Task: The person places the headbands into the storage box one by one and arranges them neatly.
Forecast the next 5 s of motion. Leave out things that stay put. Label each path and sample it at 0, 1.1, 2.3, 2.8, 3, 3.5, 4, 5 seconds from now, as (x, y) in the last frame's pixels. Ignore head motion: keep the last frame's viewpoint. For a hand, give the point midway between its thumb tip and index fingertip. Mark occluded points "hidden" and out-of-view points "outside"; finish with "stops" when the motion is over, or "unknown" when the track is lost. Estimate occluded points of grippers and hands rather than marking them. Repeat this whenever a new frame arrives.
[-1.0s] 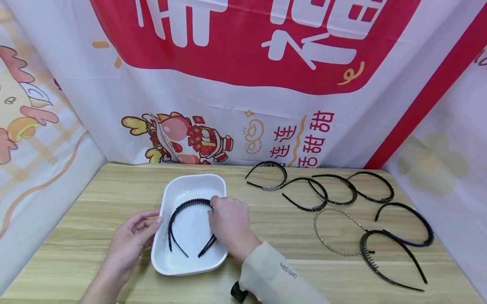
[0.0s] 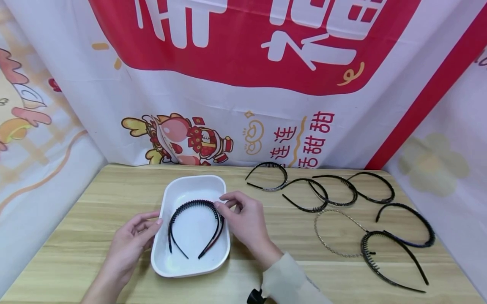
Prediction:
right hand: (214, 201) (251, 207) (312, 224) (323, 225) (332, 223) (359, 223) (382, 226) (394, 237)

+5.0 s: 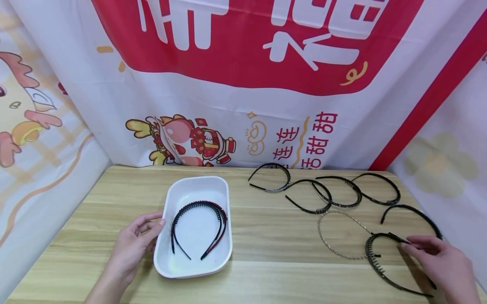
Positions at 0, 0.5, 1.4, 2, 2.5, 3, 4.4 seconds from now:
black wavy comb headband: (374, 236) (374, 236) (373, 233) (374, 233) (371, 229) (370, 225) (362, 214)
right hand: (400, 240) (402, 243) (399, 245) (395, 245) (398, 240) (399, 243) (391, 236)

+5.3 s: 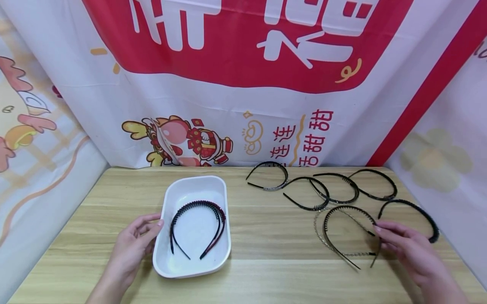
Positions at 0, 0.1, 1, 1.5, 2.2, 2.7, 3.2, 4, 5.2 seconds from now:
black wavy comb headband: (342, 207) (341, 207) (326, 201) (312, 195) (300, 189) (291, 188) (284, 185) (273, 186) (247, 182)
right hand: (371, 227) (370, 227) (349, 230) (333, 223) (320, 216) (311, 213) (304, 212) (294, 211) (267, 207)

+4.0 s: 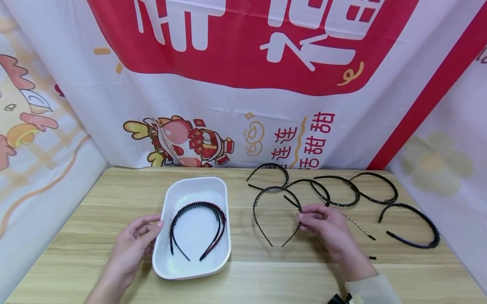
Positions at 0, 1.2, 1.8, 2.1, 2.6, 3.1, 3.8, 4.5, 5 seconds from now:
black wavy comb headband: (274, 187) (248, 183) (222, 178) (213, 180) (202, 186) (196, 185) (188, 189) (195, 195) (192, 194)
right hand: (295, 213) (268, 208) (244, 203) (236, 205) (225, 208) (219, 206) (209, 205) stops

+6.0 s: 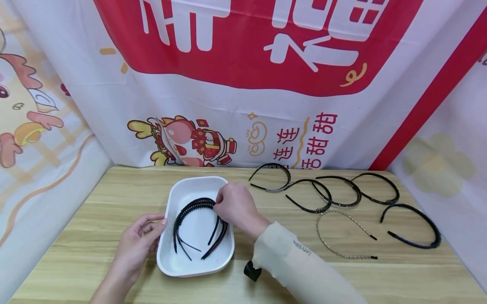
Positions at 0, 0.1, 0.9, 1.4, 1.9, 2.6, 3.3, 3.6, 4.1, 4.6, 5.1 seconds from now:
right hand: (214, 207) (214, 207) (215, 209) (213, 207) (212, 203) (225, 206) (254, 208) (262, 210) (278, 213) (300, 212) (318, 211)

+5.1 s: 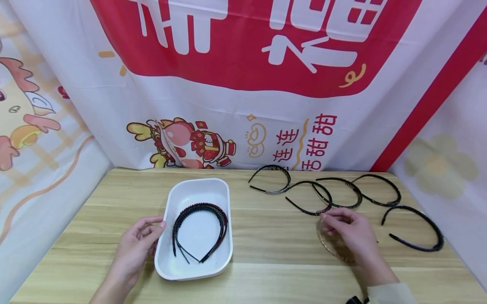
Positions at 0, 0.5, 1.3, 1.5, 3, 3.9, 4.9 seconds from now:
right hand: (317, 213) (328, 214) (344, 218) (346, 218) (352, 223) stops

